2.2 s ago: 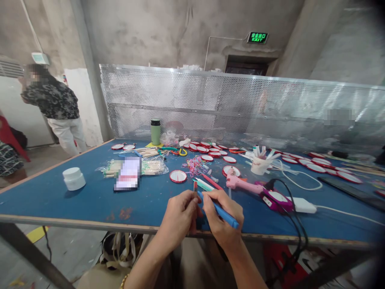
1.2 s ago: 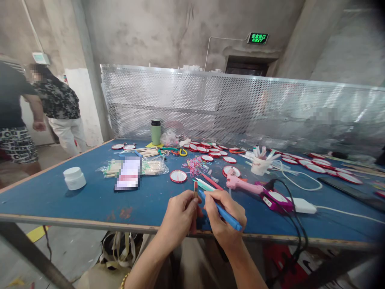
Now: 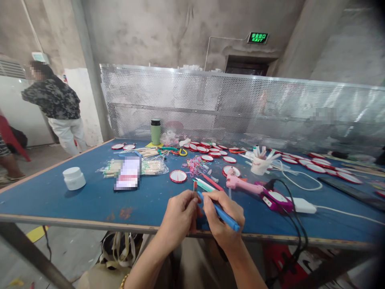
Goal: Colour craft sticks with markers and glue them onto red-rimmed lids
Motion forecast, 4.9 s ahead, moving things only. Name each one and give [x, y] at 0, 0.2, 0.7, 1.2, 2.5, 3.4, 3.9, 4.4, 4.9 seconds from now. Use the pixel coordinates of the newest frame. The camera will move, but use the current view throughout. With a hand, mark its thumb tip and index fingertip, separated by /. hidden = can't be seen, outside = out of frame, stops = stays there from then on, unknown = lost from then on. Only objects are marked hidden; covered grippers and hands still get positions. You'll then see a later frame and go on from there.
left hand: [200, 198]/[200, 209] [199, 198]/[200, 210] [200, 198]/[201, 208] [201, 195]/[202, 200] [203, 205]/[200, 212] [203, 204]/[198, 217] stops
right hand: [206, 198]/[202, 200] [206, 196]/[201, 201] [206, 196]/[202, 198] [213, 195]/[210, 198] [209, 202]/[207, 208] [204, 203]/[201, 206] [203, 203]/[201, 207] [204, 203]/[202, 207] [206, 203]/[205, 210]

